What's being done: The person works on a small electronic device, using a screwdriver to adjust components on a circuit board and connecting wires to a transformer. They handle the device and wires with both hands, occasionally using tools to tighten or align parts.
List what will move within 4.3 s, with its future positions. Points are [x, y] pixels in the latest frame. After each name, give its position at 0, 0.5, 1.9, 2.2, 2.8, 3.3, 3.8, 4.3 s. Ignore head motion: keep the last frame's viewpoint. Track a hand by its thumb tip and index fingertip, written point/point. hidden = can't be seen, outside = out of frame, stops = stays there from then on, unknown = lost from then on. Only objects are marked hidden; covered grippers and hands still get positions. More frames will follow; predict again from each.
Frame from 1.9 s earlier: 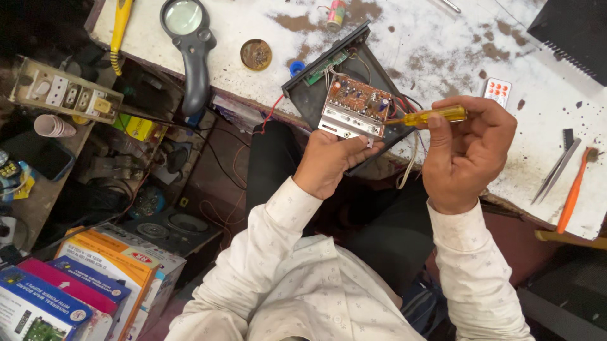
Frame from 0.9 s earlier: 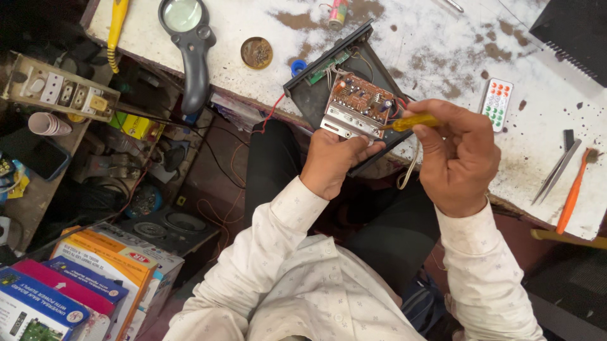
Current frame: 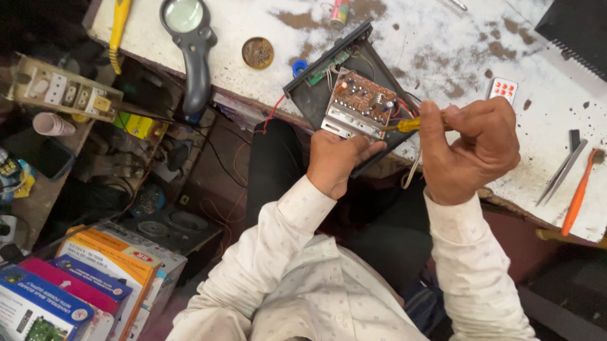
yellow-handled screwdriver: [410, 124] [405, 119] [406, 162] [412, 150] [458, 95] [480, 145] [441, 177] [512, 166]
brown circuit board with heatsink: [360, 106] [361, 105] [378, 87] [386, 110] [407, 122] [443, 111] [460, 109] [460, 109]
open black device case: [348, 95] [348, 95] [358, 104] [378, 110] [395, 123] [428, 121] [453, 118] [434, 134]
left hand: [366, 139]/[370, 121] [367, 140]/[372, 119] [373, 95]/[368, 108] [368, 127]/[354, 85] [353, 133]/[345, 112] [401, 177]/[398, 152] [311, 98]/[295, 69] [331, 58]/[329, 45]
right hand: [425, 105]/[445, 116] [417, 114]/[436, 115] [368, 158]/[407, 139] [402, 148]/[427, 127] [448, 101]/[443, 76] [455, 139]/[468, 143] [415, 179]/[436, 155] [487, 163]/[495, 158]

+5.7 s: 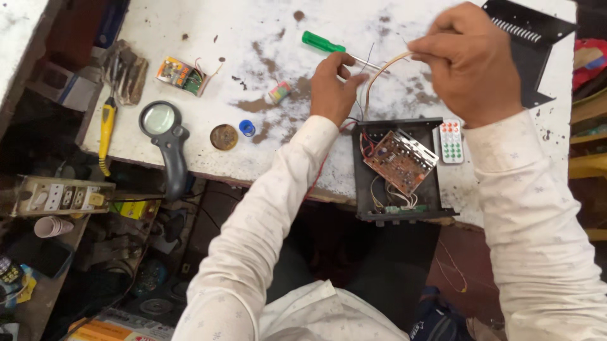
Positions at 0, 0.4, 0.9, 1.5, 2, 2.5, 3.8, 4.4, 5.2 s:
green-handled screwdriver: [333, 48] [333, 48] [333, 48] [333, 48] [336, 51] [371, 25] [314, 77] stops
orange and yellow wire pair: [381, 70] [345, 50] [329, 71] [317, 61] [316, 85] [318, 85] [337, 96] stops
left hand: [363, 71]/[351, 64] [349, 45]/[356, 35] [335, 35]/[333, 36] [317, 52]/[328, 62] [309, 51]/[318, 55] [311, 42]/[318, 47] [276, 100]/[271, 91] [365, 94]/[364, 88] [345, 167]/[346, 154]
right hand: [426, 51]/[421, 51] [387, 9]/[393, 2] [350, 21]/[349, 18] [324, 84]/[316, 83] [350, 70]/[355, 54] [372, 28]/[380, 30] [415, 54]/[413, 44] [457, 150]/[465, 136] [428, 164]/[436, 149]

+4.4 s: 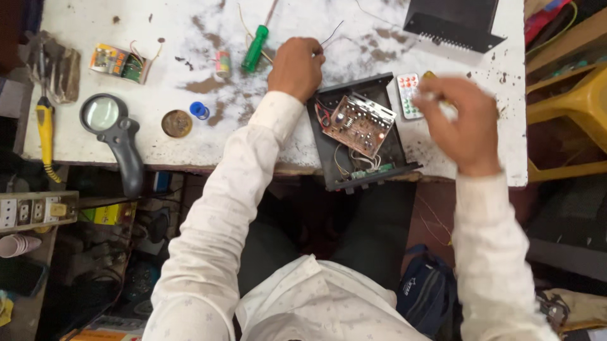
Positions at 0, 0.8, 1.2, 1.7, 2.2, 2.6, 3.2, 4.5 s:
brown circuit board with heatsink: [360, 124] [364, 115] [361, 117] [362, 115] [363, 115] [369, 110] [369, 110] hidden
open black device case: [359, 134] [359, 134] [363, 121] [363, 123] [363, 124] [362, 125] [360, 124] hidden
left hand: [322, 60]/[320, 54] [307, 137]/[306, 123] [327, 141]/[322, 119] [324, 139]/[315, 107] [323, 142]/[317, 135] [324, 144]/[318, 132] [323, 144]/[319, 136] [197, 269]/[186, 269]
right hand: [416, 103]/[421, 88] [390, 122]/[397, 106] [390, 108]/[383, 102] [387, 98]/[379, 95] [389, 96]/[381, 98] [391, 90]/[387, 89] [391, 85]/[385, 85] [258, 223]/[256, 215]

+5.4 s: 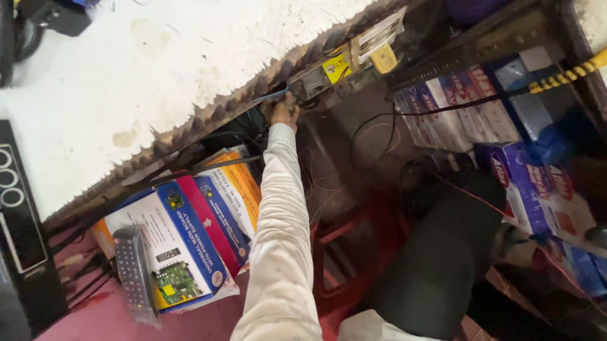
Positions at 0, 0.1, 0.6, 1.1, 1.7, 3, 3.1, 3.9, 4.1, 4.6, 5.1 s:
metal transformer with leads: hidden hidden [289, 125] [422, 324] outside outside outside outside stops
left hand: [292, 71]/[290, 77] [295, 75]/[292, 81] [274, 121]/[276, 126] [392, 308]/[412, 271] [438, 314]/[440, 278] outside/[599, 275] outside [573, 206]/[553, 177] [542, 196]/[527, 189] [555, 317]/[532, 293] [352, 170]/[373, 167]
right hand: [565, 251]/[571, 257] [571, 256]/[576, 263] [601, 259]/[606, 269] [423, 294]/[433, 235] outside outside outside outside [476, 256]/[511, 231] [472, 195]/[456, 187] [468, 244]/[458, 245]

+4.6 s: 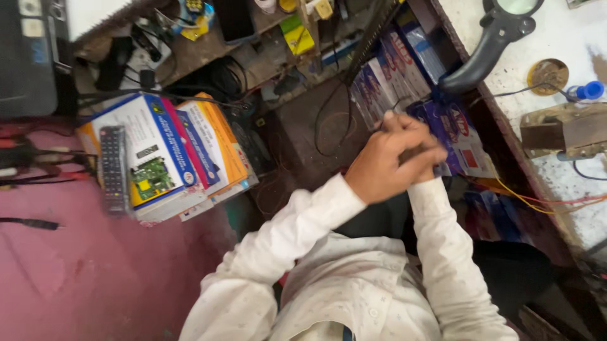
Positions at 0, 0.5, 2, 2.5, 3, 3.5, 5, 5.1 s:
yellowish two-pin plug: [323, 9] hidden [329, 15] [358, 19] [356, 29] [355, 31] [330, 19] [330, 19]
left hand: [433, 162]/[423, 157] [305, 103]/[320, 100] [317, 61]/[324, 57] [332, 44]/[338, 41] [331, 38]/[339, 35] [333, 38]/[340, 34] [330, 31]/[334, 26] [330, 32]/[334, 25]
right hand: [393, 121]/[384, 120] [389, 148]/[382, 151] [332, 5]/[331, 5] [358, 7]/outside [361, 23]/[364, 19] [360, 28]/[362, 23] [334, 11]/[337, 12] [333, 11]/[336, 13]

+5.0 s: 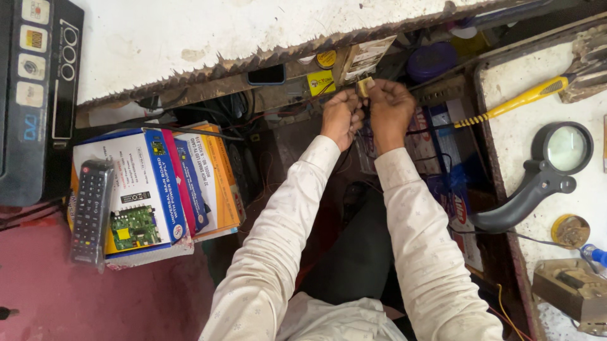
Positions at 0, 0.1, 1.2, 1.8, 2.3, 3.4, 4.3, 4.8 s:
left hand: [359, 92]/[364, 87] [358, 92]/[364, 87] [354, 80]/[357, 84] [416, 241]/[411, 241] [437, 264]/[453, 257] [496, 298]/[503, 298] [514, 337]/[518, 335] outside/[519, 339]
right hand: [369, 77]/[372, 78] [369, 77]/[371, 79] [365, 70]/[363, 71] [378, 282]/[376, 276] outside outside outside outside

